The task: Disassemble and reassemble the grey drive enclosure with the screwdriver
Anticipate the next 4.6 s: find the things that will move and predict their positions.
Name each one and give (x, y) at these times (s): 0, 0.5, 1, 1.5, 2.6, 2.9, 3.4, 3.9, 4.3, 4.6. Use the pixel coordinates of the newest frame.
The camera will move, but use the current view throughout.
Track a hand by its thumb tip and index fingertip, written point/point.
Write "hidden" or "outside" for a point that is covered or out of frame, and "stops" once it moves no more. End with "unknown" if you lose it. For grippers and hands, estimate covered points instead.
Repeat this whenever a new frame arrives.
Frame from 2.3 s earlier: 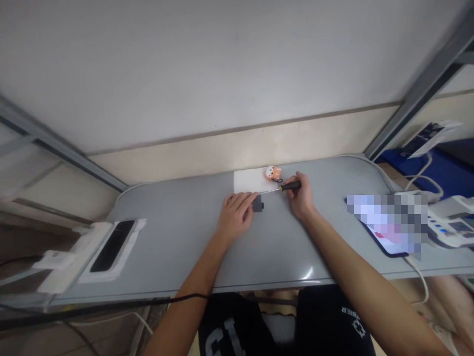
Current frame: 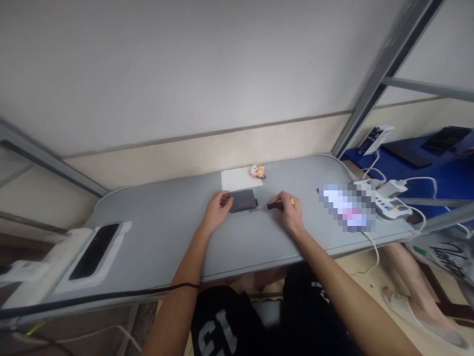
black and yellow screwdriver: (274, 206) (261, 207) (260, 207) (264, 201) (263, 201) (262, 201) (264, 199) (264, 199) (264, 199) (267, 196)
left hand: (232, 198)/(232, 195) (231, 199)/(232, 194) (231, 199)/(232, 193) (238, 205)/(239, 201) (236, 203)/(237, 202) (236, 204)/(236, 203) (230, 198)/(232, 200) (227, 186)/(226, 189) (229, 184)/(230, 185) (229, 184)/(230, 183)
right hand: (280, 193)/(271, 204) (264, 198)/(257, 208) (264, 198)/(257, 208) (274, 189)/(262, 199) (271, 190)/(260, 199) (271, 190)/(260, 200) (273, 189)/(262, 199) (272, 188)/(262, 198) (274, 188)/(263, 198) (276, 186)/(265, 196)

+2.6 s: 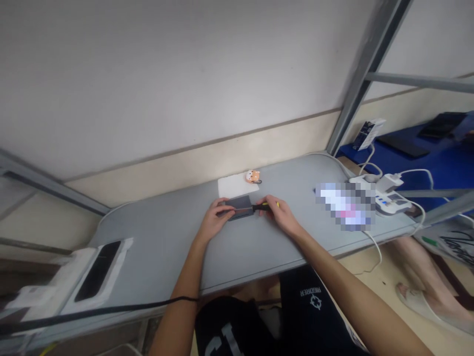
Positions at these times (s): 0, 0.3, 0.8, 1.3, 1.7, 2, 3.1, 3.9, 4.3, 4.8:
black and yellow screwdriver: (259, 207) (258, 207) (260, 205) (261, 205) (260, 205) (264, 202) (269, 199) (263, 203) stops
grey enclosure outer shell: (239, 207) (240, 208) (239, 207) (238, 208) (238, 208) (238, 208) (232, 215) stops
left hand: (234, 211)/(235, 209) (234, 211)/(234, 210) (228, 206)/(230, 207) (224, 194)/(224, 197) (226, 192)/(227, 192) (226, 191)/(228, 190) (223, 204)/(224, 199) (227, 210)/(226, 208) stops
right hand: (266, 195)/(257, 205) (266, 195)/(257, 206) (268, 194)/(259, 204) (267, 193)/(259, 204) (269, 193)/(260, 203) (271, 191)/(262, 201) (277, 190)/(267, 198) (267, 195)/(260, 203) stops

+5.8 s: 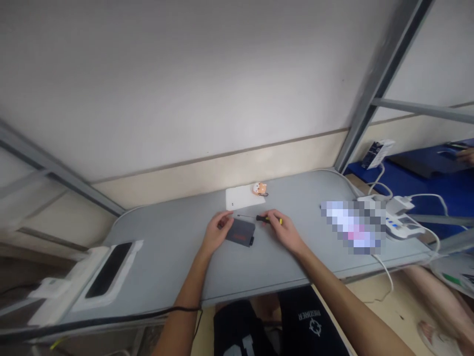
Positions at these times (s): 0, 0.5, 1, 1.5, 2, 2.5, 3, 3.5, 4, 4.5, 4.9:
black and yellow screwdriver: (263, 218) (259, 223) (262, 219) (265, 217) (265, 217) (271, 214) (272, 208) (266, 215) (265, 217) (285, 209) (283, 211)
grey enclosure outer shell: (241, 232) (241, 233) (240, 231) (240, 230) (240, 230) (241, 231) (249, 227) (253, 228) (255, 226) (269, 217) (272, 216)
grey enclosure inner tray: hidden hidden hidden hidden hidden hidden hidden (236, 234) (238, 232) (241, 227) (243, 226)
left hand: (233, 219)/(234, 215) (235, 222)/(237, 222) (231, 218)/(231, 220) (233, 198)/(233, 199) (235, 199)/(237, 198) (232, 227)/(233, 215) (244, 241)/(242, 221) (249, 244)/(248, 221) (247, 242)/(244, 220) (238, 232)/(240, 218) (237, 230)/(238, 218)
right hand: (268, 212)/(260, 218) (265, 217)/(258, 223) (267, 212)/(260, 219) (271, 209)/(262, 216) (270, 209)/(263, 217) (280, 206)/(269, 214) (277, 207)/(269, 208) (269, 215)/(264, 213) (262, 224)/(261, 218) (283, 212)/(279, 209) (278, 214)/(284, 207)

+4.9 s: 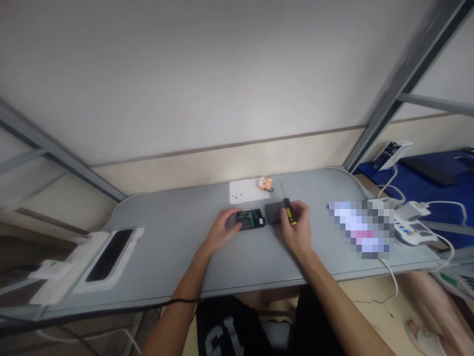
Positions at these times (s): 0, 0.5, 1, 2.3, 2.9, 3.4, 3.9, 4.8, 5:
black and yellow screwdriver: (288, 208) (278, 220) (277, 221) (267, 226) (273, 217) (282, 210) (287, 209) (289, 209) (296, 206)
left hand: (239, 224)/(241, 211) (235, 219)/(238, 211) (238, 219)/(241, 213) (236, 217)/(240, 213) (241, 224)/(242, 223) (233, 211)/(234, 211) (252, 190)/(252, 191) (256, 225)/(257, 204) (257, 225)/(256, 204)
right hand: (283, 211)/(290, 204) (273, 219)/(274, 217) (275, 218)/(277, 219) (262, 229)/(260, 224) (269, 219)/(267, 217) (284, 204)/(281, 208) (293, 200)/(287, 208) (295, 202)/(291, 205) (301, 202)/(297, 205)

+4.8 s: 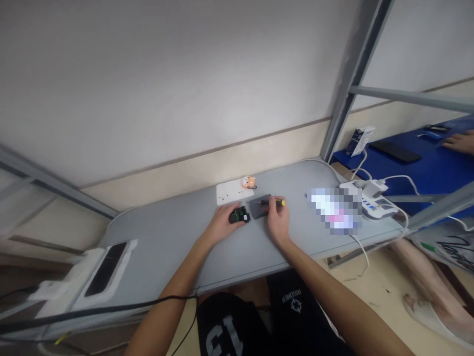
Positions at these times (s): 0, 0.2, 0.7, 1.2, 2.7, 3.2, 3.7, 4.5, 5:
black and yellow screwdriver: (269, 203) (275, 199) (284, 196) (277, 197) (276, 199) stops
green circuit board: (238, 215) (238, 211) (246, 234) stops
left hand: (243, 222)/(242, 202) (243, 222)/(240, 202) (247, 242)/(248, 226) (228, 223)/(227, 210) (222, 221)/(222, 213) stops
right hand: (272, 195)/(271, 199) (278, 195)/(276, 198) (282, 198)/(282, 191) (273, 198)/(274, 194) (269, 206)/(273, 196) stops

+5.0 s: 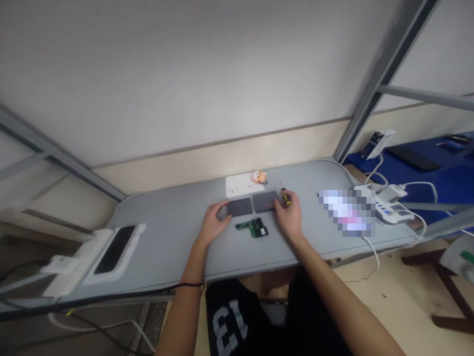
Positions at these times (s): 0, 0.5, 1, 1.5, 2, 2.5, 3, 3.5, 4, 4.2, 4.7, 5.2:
black and yellow screwdriver: (285, 196) (285, 195) (284, 196) (284, 195) (284, 196) (283, 196) (270, 204) stops
right hand: (277, 201)/(282, 193) (277, 201)/(281, 193) (276, 201)/(281, 194) (276, 202)/(281, 194) (277, 202)/(281, 195) (277, 202)/(278, 196) (265, 207)/(263, 206) stops

